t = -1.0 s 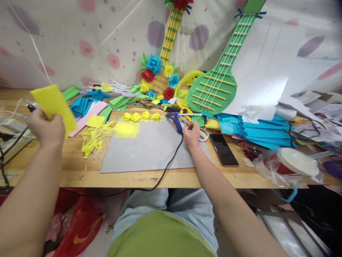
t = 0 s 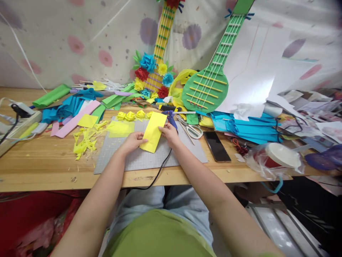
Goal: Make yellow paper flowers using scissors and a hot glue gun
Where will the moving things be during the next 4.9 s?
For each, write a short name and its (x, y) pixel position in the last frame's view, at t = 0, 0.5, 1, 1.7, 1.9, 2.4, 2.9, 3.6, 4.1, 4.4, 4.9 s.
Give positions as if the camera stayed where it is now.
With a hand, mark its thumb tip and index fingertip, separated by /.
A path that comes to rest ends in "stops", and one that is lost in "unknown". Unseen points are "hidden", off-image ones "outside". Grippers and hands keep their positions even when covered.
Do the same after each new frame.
folded yellow paper strip: (153, 131) (149, 123) (157, 136) (156, 133) (152, 139) (143, 123) (136, 126) (140, 127) (138, 127) (139, 127) (146, 123)
white-handled scissors: (191, 128) (191, 128) (191, 128) (191, 128) (191, 128) (191, 128) (191, 129) (190, 129) (200, 127) (177, 134) (170, 116)
blue hot glue gun: (172, 118) (172, 118) (172, 118) (172, 118) (172, 118) (172, 118) (172, 118) (172, 118) (172, 118) (158, 124) (161, 121)
left hand: (151, 142)/(149, 138) (137, 128)/(136, 129) (139, 128)/(138, 129) (146, 135)/(142, 128) (144, 135)/(141, 127) (140, 126)/(143, 125) (141, 128)/(144, 125) (144, 128)/(147, 127) (142, 128)/(145, 127) (142, 130)/(145, 129) (150, 125)/(153, 123)
right hand: (159, 128)/(162, 126) (157, 126)/(156, 126) (159, 130)/(162, 132) (165, 112)/(157, 122) (165, 115)/(157, 125) (147, 127)/(149, 127) (178, 131)/(179, 131) (193, 133)/(195, 132) (194, 135)/(198, 132) (177, 143)/(180, 139) (162, 129)/(170, 121)

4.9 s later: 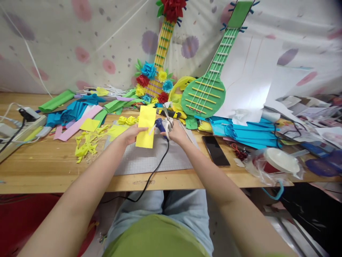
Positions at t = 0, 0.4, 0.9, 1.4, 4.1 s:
folded yellow paper strip: (146, 127) (144, 127) (140, 131) (140, 130) (149, 134)
white-handled scissors: (168, 121) (176, 123) (184, 121) (183, 120) (164, 123)
blue hot glue gun: (160, 126) (171, 122) (175, 120) (175, 120) (179, 126)
left hand: (150, 129)/(153, 127) (149, 129)/(152, 126) (144, 132)/(147, 131) (144, 132)/(146, 131) (148, 139)/(149, 139)
right hand: (161, 133)/(170, 125) (171, 130)/(176, 125) (178, 128)/(181, 124) (178, 128)/(180, 121) (153, 131)/(159, 130)

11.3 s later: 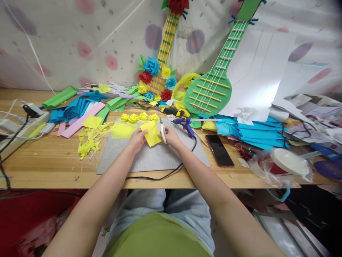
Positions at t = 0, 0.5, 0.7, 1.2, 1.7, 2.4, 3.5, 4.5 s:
folded yellow paper strip: (151, 133) (163, 131) (162, 131) (164, 130) (162, 131) (156, 128) (138, 126) (136, 126)
small yellow paper offcut: (153, 132) (151, 132) (152, 132) (128, 117) (99, 120) (95, 121) stops
white-handled scissors: (162, 129) (171, 127) (171, 127) (173, 126) (171, 128) (169, 125) (161, 133) (163, 138)
left hand: (149, 130)/(150, 127) (151, 132)/(148, 127) (154, 129)/(151, 125) (130, 118)/(127, 112) (101, 113)/(91, 103) (157, 130)/(157, 128) (133, 127)/(135, 122) (129, 128)/(132, 122)
right hand: (157, 135)/(160, 132) (170, 135)/(173, 133) (170, 135)/(172, 134) (171, 135)/(173, 132) (169, 135)/(171, 134) (161, 131)/(166, 129) (157, 139)/(163, 140) (164, 127)/(160, 150)

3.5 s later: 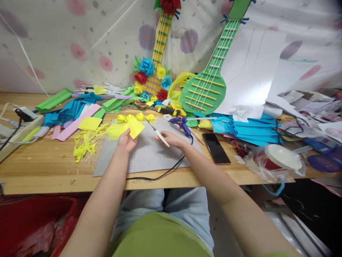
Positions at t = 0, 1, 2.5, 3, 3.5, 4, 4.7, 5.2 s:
left hand: (129, 128)/(132, 123) (125, 129)/(128, 123) (136, 129)/(135, 122) (137, 129)/(136, 123) (137, 129)/(138, 123) (138, 129)/(137, 123) (140, 130)/(138, 123) (143, 129)/(142, 124)
right hand: (153, 139)/(160, 140) (160, 127)/(156, 150) (160, 127)/(153, 149) (161, 127)/(153, 146) (160, 127)/(156, 144) (161, 128)/(157, 144) (162, 127)/(159, 147) (159, 124)/(155, 144)

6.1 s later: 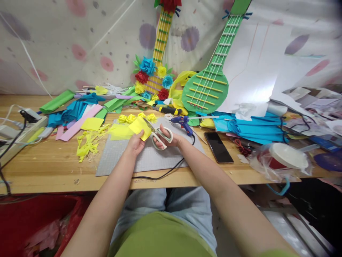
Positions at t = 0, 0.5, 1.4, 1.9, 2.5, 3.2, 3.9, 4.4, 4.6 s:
folded yellow paper strip: (141, 128) (142, 128) (143, 129) (149, 133) (152, 141) (151, 122) (138, 124) (134, 124) (135, 124)
white-handled scissors: (157, 132) (156, 130) (156, 124) (164, 120) (161, 120) (171, 121) (165, 130) (163, 135) (162, 134)
left hand: (144, 130)/(143, 124) (146, 130)/(145, 123) (146, 130)/(145, 123) (149, 135)/(153, 131) (148, 135)/(152, 131) (150, 122)/(151, 120) (137, 125)/(139, 121) (133, 124)/(135, 120) (134, 125)/(134, 121)
right hand: (159, 125)/(155, 141) (156, 122)/(152, 138) (159, 119)/(156, 132) (158, 119)/(161, 127) (158, 134)/(160, 128) (158, 121)/(166, 123) (168, 123)/(161, 140) (166, 124)/(162, 145) (165, 124)/(160, 145)

